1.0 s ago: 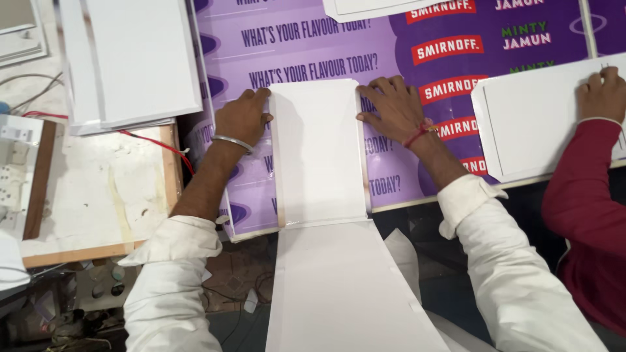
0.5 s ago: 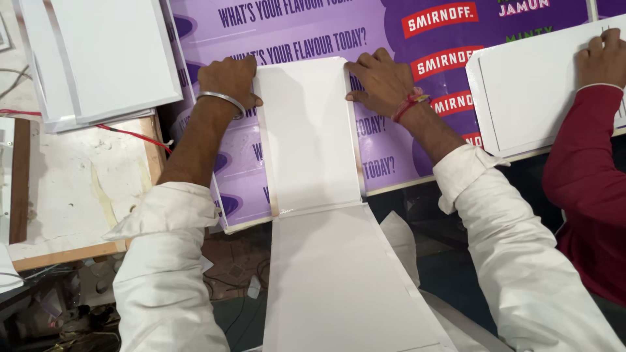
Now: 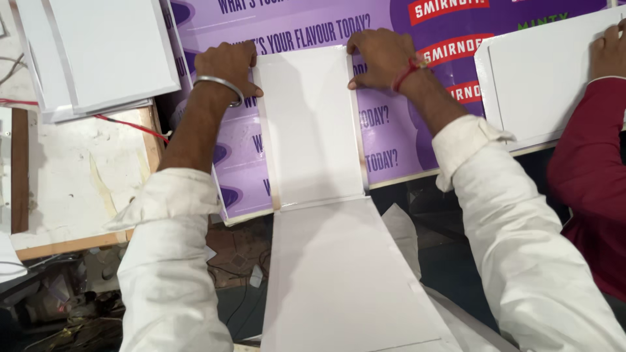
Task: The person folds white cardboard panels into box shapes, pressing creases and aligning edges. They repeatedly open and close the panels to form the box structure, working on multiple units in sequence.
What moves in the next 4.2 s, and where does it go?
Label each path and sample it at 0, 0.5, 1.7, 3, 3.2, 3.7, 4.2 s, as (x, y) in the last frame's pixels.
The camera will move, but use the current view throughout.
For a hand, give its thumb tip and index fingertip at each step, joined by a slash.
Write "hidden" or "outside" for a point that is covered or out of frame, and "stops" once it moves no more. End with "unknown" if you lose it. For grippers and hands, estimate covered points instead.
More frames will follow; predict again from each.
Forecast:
white two-panel cardboard cover: (321, 202) (326, 202) (329, 200) (329, 199) (327, 198) (275, 182) (313, 127)
left hand: (262, 96)/(248, 67) (268, 91)/(242, 59) (265, 92)/(256, 76) (267, 126)/(247, 102) (259, 218)/(266, 191) (244, 215)/(240, 193) (180, 69)/(203, 53)
right hand: (352, 87)/(353, 51) (352, 87)/(352, 38) (338, 105)/(333, 55) (337, 104)/(332, 50) (339, 102)/(327, 45) (356, 67)/(366, 52) (379, 238)/(382, 218)

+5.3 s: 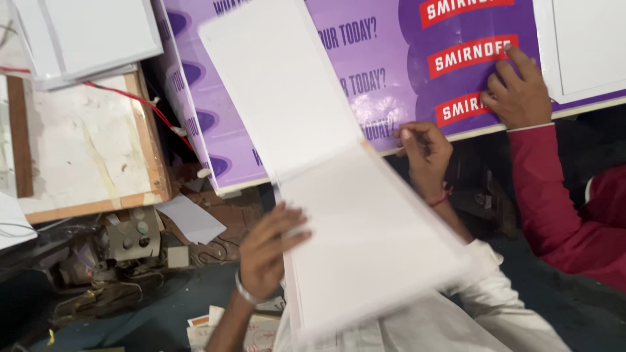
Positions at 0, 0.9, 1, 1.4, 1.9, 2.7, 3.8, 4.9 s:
white two-panel cardboard cover: (321, 164) (315, 193) (314, 193) (318, 193) (320, 195) (322, 196) (318, 186) (321, 196)
left hand: (287, 241)/(309, 232) (220, 109)/(205, 91) (220, 107)/(204, 88) (226, 105)/(209, 93) (232, 108)/(209, 93) (238, 101)/(222, 85) (285, 109)/(261, 65) (260, 118)/(204, 90)
right hand: (401, 131)/(401, 125) (298, 68)/(293, 42) (299, 68)/(294, 40) (299, 66)/(296, 41) (302, 70)/(300, 45) (305, 71)/(280, 36) (301, 106)/(271, 61) (299, 111)/(291, 52)

